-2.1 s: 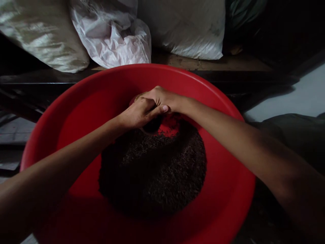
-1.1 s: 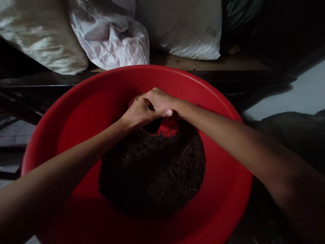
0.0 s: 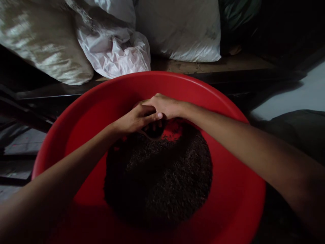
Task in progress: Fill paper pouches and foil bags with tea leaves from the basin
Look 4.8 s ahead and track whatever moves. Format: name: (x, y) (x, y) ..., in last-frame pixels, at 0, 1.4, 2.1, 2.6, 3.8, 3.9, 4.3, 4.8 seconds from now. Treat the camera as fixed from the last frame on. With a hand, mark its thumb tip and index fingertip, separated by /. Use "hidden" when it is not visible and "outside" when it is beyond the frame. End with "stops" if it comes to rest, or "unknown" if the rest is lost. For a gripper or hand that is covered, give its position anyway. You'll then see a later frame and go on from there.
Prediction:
red paper pouch: (153, 129) (153, 117) (150, 133) stops
left hand: (168, 118)/(160, 124) (148, 103)/(152, 102) (153, 104)/(161, 103) (167, 130)/(166, 108) (170, 137)/(158, 103) (169, 135)/(160, 102) (164, 132)/(160, 100) (169, 136)/(159, 92)
right hand: (148, 119)/(143, 118) (149, 100)/(136, 70) (165, 112)/(166, 83) (172, 126)/(165, 83) (168, 132)/(163, 68) (165, 131)/(162, 68) (163, 131)/(161, 71) (168, 132)/(162, 81)

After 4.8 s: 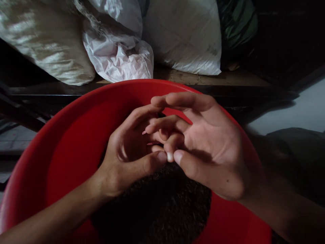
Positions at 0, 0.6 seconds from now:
left hand: (172, 160)/(164, 108) (176, 153)/(155, 122)
right hand: (171, 155)/(172, 103) (172, 150)/(173, 110)

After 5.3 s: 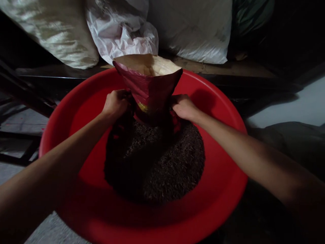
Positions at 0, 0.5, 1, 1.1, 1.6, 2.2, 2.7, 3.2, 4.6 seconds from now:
right hand: (171, 104)/(167, 107) (169, 111)/(166, 112) (169, 118)/(173, 121) (171, 122)/(174, 122) (158, 133)/(160, 133) (155, 139)/(153, 139) (154, 139)/(151, 138) (153, 141)/(149, 140) (148, 129)/(148, 129)

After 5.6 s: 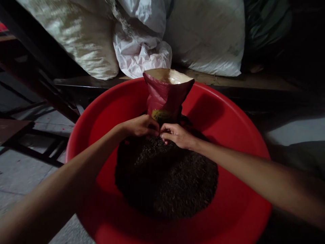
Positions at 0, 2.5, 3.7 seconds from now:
left hand: (159, 135)/(155, 137) (148, 176)/(161, 154) (166, 56)/(168, 48)
right hand: (160, 136)/(161, 136) (168, 184)/(155, 160) (171, 29)/(172, 35)

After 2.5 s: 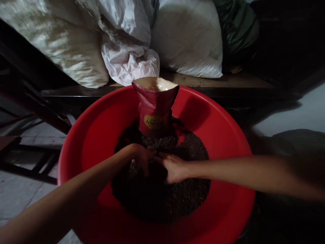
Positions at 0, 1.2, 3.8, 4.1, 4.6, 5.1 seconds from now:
left hand: (145, 179)/(157, 157) (151, 68)/(153, 60) unknown
right hand: (165, 185)/(151, 163) (153, 45)/(155, 49) unknown

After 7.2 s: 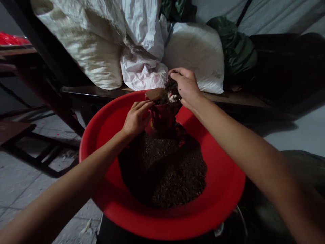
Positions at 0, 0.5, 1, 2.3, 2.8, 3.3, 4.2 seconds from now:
red paper pouch: (162, 113) (162, 111) (166, 113) (172, 116) (169, 117) (163, 117) (165, 118)
left hand: (149, 112)/(155, 103) (150, 111)/(154, 105) (154, 113)/(149, 113) (151, 110)/(154, 109) (149, 109)/(149, 108) (155, 108)/(146, 98) (155, 110)/(152, 98)
right hand: (171, 69)/(168, 74) (184, 87)/(182, 82) (174, 117)/(176, 115) (180, 86)/(181, 93) (170, 113)/(171, 112) unknown

